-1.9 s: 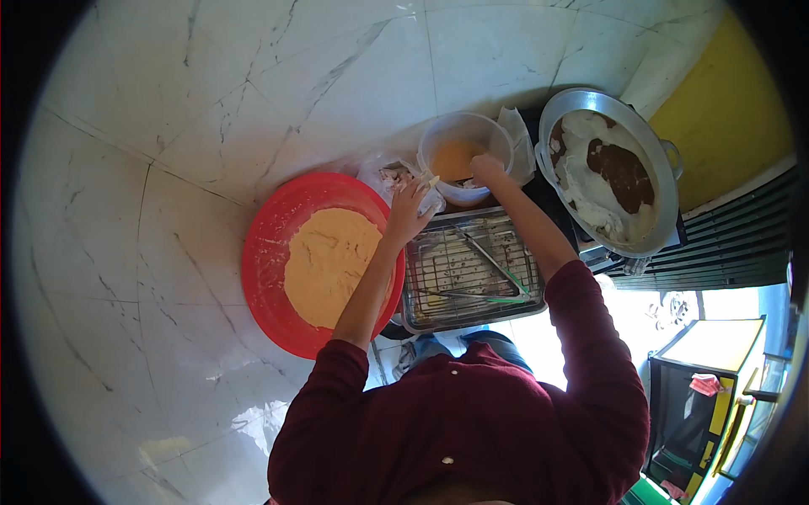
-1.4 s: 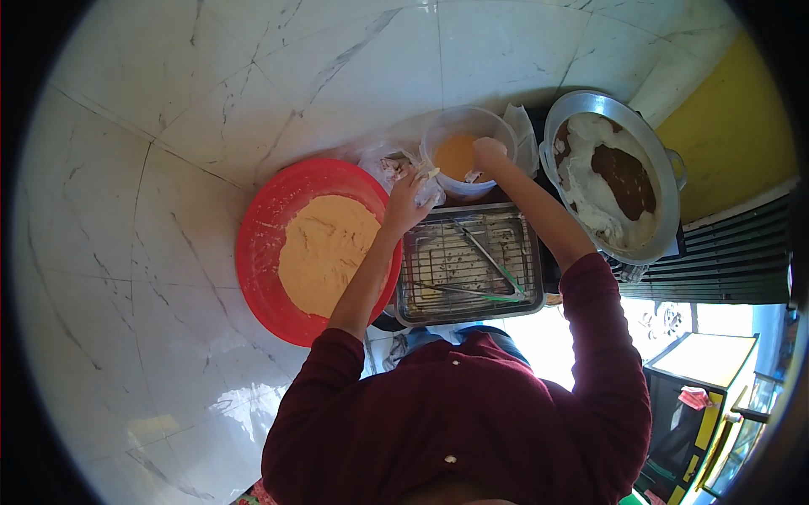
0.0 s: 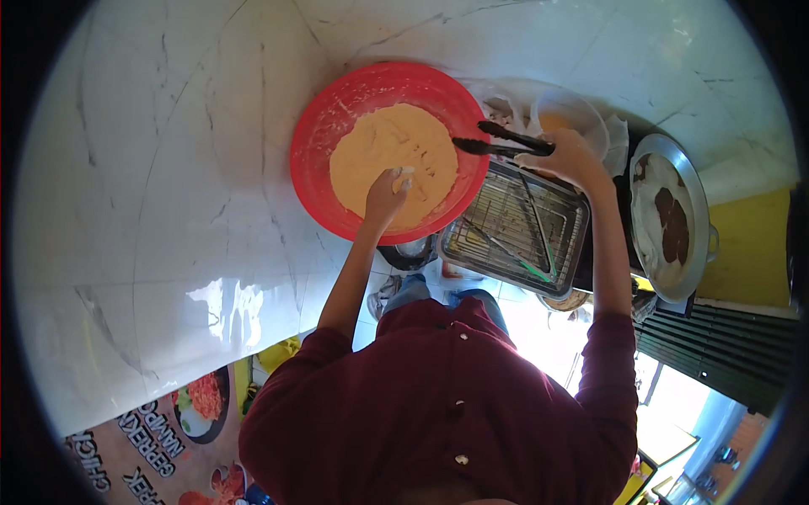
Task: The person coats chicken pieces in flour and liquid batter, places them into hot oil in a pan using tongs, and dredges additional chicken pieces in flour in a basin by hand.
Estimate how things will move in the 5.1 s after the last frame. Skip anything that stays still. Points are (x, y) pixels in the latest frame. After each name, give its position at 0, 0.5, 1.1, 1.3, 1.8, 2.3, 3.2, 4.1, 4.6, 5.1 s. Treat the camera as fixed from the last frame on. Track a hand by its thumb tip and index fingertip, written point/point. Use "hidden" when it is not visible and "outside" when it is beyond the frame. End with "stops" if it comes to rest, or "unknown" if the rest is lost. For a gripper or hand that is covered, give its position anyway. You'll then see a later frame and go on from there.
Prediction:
black tongs: (503, 140) (433, 190) (432, 185) (436, 179) (439, 182) (443, 176) (443, 177) (443, 182) (441, 176) (486, 160)
flour-coated chicken foot: hidden hidden hidden (400, 164) (398, 167) (399, 159) (413, 174) (410, 174) (400, 171) (428, 139)
left hand: (407, 181)/(404, 171) (373, 207)/(368, 196) (373, 208)/(371, 199) (373, 208)/(371, 199) (375, 208)/(371, 202) (375, 208)/(373, 200) (376, 207)/(372, 199) (376, 207)/(374, 199) (376, 208)/(372, 201) (384, 203)/(380, 193)
right hand: (527, 160)/(545, 153) (441, 197)/(454, 179) (438, 193)/(456, 185) (444, 192)/(462, 188) (448, 192)/(461, 187) (457, 184)/(469, 186) (449, 191)/(458, 177) (453, 198)/(461, 183) (454, 188)/(465, 182) (511, 173)/(509, 180)

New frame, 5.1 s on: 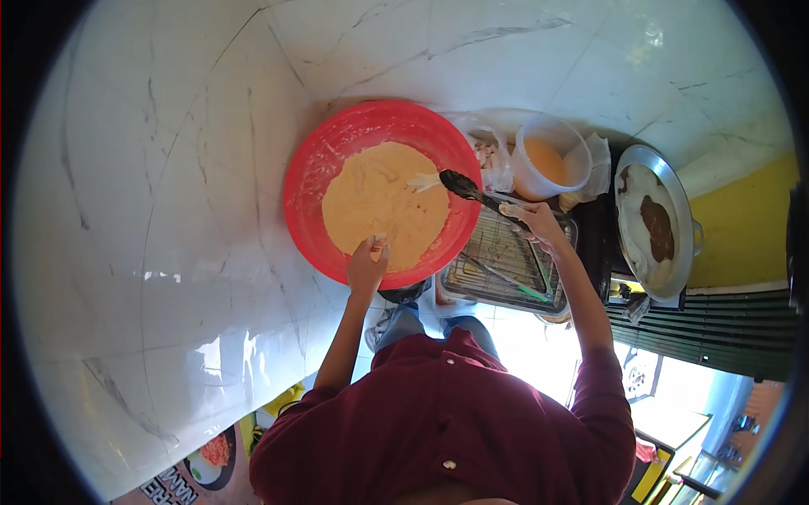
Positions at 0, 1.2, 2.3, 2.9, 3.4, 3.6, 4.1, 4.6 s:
black tongs: (483, 198) (555, 161) (576, 188) (577, 195) (481, 181) (442, 192) (423, 210) (384, 237)
flour-coated chicken foot: (425, 182) hidden (557, 151) (557, 153) (438, 164) (404, 184) (383, 244) hidden
left hand: (386, 247)/(380, 238) (515, 167)/(520, 151) (514, 167)/(521, 148) (511, 165)/(516, 145) (377, 236)/(374, 225) (355, 248)/(349, 239) stops
right hand: (507, 209)/(506, 214) (558, 167)/(571, 175) (583, 208)/(576, 211) (586, 212)/(577, 221) (503, 198)/(500, 201) (450, 205)/(460, 195) (439, 224)/(445, 208) (401, 235)/(393, 221)

